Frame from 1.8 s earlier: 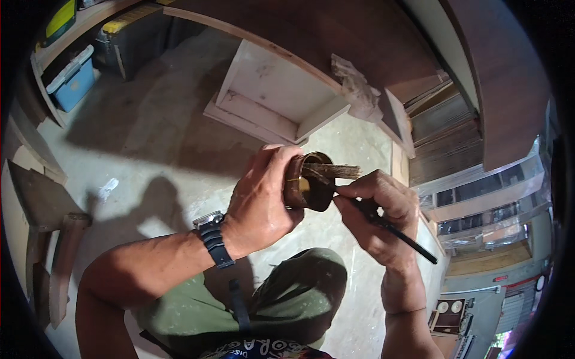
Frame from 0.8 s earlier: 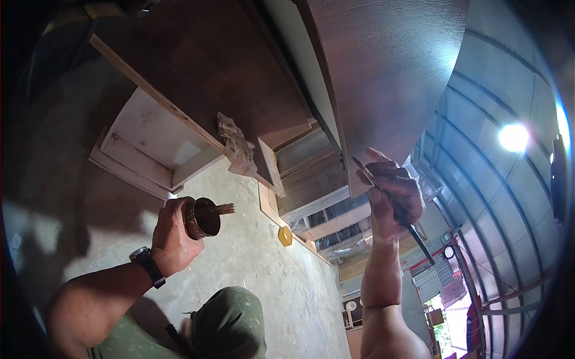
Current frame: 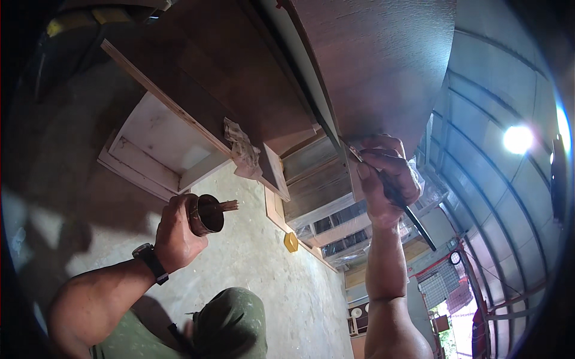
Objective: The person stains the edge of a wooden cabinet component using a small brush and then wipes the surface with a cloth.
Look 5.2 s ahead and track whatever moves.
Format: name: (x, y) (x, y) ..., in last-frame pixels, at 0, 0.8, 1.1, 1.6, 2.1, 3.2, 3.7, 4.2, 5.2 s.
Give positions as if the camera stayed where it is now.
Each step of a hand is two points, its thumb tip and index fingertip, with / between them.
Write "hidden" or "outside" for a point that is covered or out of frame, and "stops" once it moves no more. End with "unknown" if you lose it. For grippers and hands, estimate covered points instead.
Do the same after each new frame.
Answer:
thin black paintbrush: (392, 195) (386, 194) (386, 193) (386, 198) (381, 203) (382, 203) (379, 203) (380, 203) (380, 212)
right hand: (358, 164)/(364, 158) (356, 167)/(363, 163) (358, 163)/(362, 158) (359, 173)/(364, 168) (358, 180)/(363, 174) (358, 179)/(362, 171) (356, 179)/(360, 172) (355, 179)/(358, 173) (358, 189)/(360, 183)

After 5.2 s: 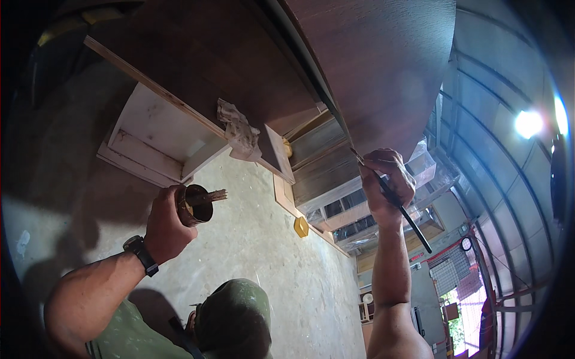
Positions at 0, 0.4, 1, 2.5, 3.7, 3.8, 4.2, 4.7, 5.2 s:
small can of brown stain with stir stick: (195, 205) (196, 204) (196, 204) (132, 202) (125, 196) (126, 195) (141, 197) (158, 198) (179, 197)
thin black paintbrush: (391, 197) (394, 184) (390, 185) (181, 189) (161, 183) (165, 182) (179, 188) (192, 191) (205, 186)
stained white cloth: (239, 132) (239, 132) (239, 132) (239, 132) (275, 131) (259, 127) (234, 123) (243, 125) (366, 168)
left hand: (191, 218)/(187, 192) (189, 221)/(188, 191) (192, 220)/(187, 192) (156, 246)/(144, 177) (145, 234)/(136, 189) (146, 233)/(136, 189) (160, 235)/(150, 190) (175, 232)/(166, 192) (194, 228)/(187, 187)
right hand: (366, 170)/(367, 164) (363, 152)/(366, 145) (363, 157)/(363, 147) (250, 195)/(250, 185) (258, 148)/(271, 131) (256, 147)/(267, 134) (232, 139)/(243, 128) (232, 138)/(239, 133) (284, 150)/(326, 139)

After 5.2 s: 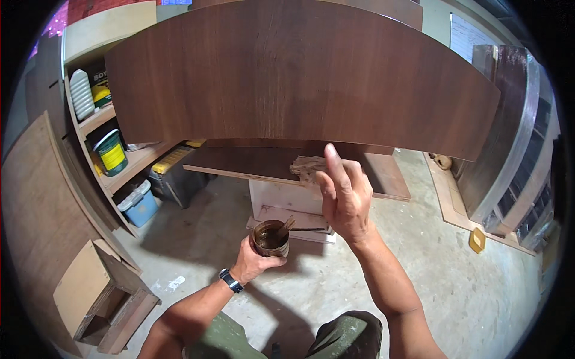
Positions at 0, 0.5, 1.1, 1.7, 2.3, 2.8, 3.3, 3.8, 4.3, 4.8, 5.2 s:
small can of brown stain with stir stick: (270, 240) (270, 237) (272, 234) (336, 230) (358, 242) (342, 243) (348, 247) (350, 249) (348, 241) (356, 240) (352, 238)
thin black paintbrush: (293, 229) (293, 227) (293, 223) (360, 238) (386, 240) (404, 235) (380, 252) (383, 255) (398, 248) (388, 212) (389, 197)
stained white cloth: (308, 169) (308, 169) (311, 170) (319, 179) stops
left hand: (286, 262)/(279, 232) (285, 258)/(276, 228) (290, 256)/(273, 223) (348, 259)/(343, 220) (359, 268)/(362, 231) (341, 258)/(337, 225) (344, 261)/(345, 227) (345, 261)/(347, 229) (346, 257)/(344, 229) (357, 252)/(352, 231) (352, 251)/(349, 230)
right hand: (317, 178)/(324, 151) (307, 184)/(289, 160) (319, 183)/(323, 173) (368, 240)/(355, 228) (395, 234)/(379, 225) (410, 232)/(406, 229) (363, 255)/(366, 249) (367, 258)/(365, 251) (388, 245)/(385, 232) (380, 206)/(382, 188) (375, 178)/(371, 166)

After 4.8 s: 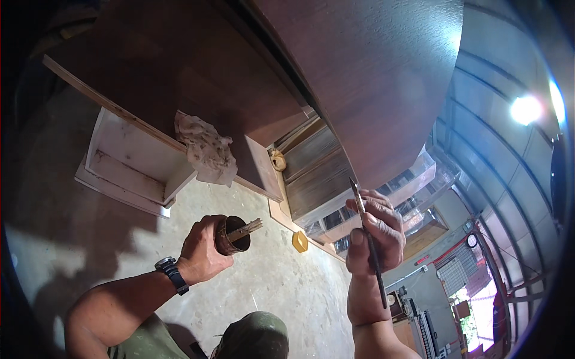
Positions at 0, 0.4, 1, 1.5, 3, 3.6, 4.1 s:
thin black paintbrush: (370, 241) (374, 226) (377, 212) (368, 223) (364, 213) (364, 216) (364, 218)
right hand: (355, 231)/(367, 216) (353, 201)/(362, 190) (360, 189)/(360, 173) (352, 199)/(356, 180) (354, 180)/(349, 171) stops

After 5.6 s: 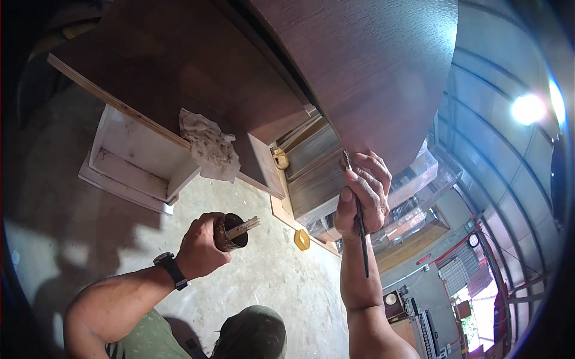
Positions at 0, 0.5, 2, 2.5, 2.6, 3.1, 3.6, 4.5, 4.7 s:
thin black paintbrush: (359, 213) (359, 211) (361, 215) (360, 216) (360, 215) (360, 217) (363, 217) (382, 222) (378, 202)
left hand: (229, 244)/(229, 225) (226, 244)/(227, 224) (224, 252)/(225, 224) stops
right hand: (346, 179)/(343, 172) (347, 177)/(343, 168) (350, 183)/(348, 175) (347, 184)/(346, 176) (347, 182)/(346, 175) (349, 187)/(349, 177) (352, 186)/(351, 176) (373, 193)/(388, 180) (358, 162)/(395, 157)

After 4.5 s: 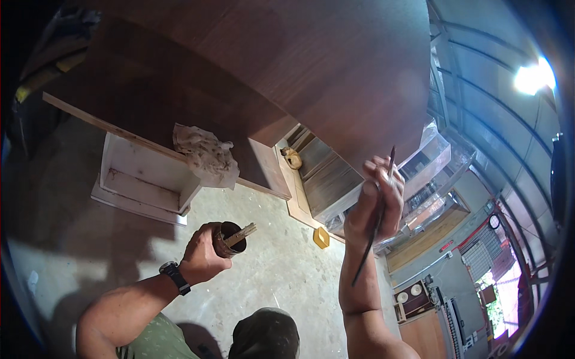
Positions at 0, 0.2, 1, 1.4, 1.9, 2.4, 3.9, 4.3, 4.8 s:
thin black paintbrush: (378, 216) (372, 195) (366, 188) (367, 187) (367, 189) (363, 187) (360, 188) (358, 188) hidden
right hand: (365, 186)/(380, 171) (346, 155)/(385, 144) (330, 151)/(400, 135) (328, 150)/(402, 132) (330, 152)/(401, 132) (329, 151)/(399, 132) (332, 150)/(394, 135) (331, 150)/(394, 135) unknown

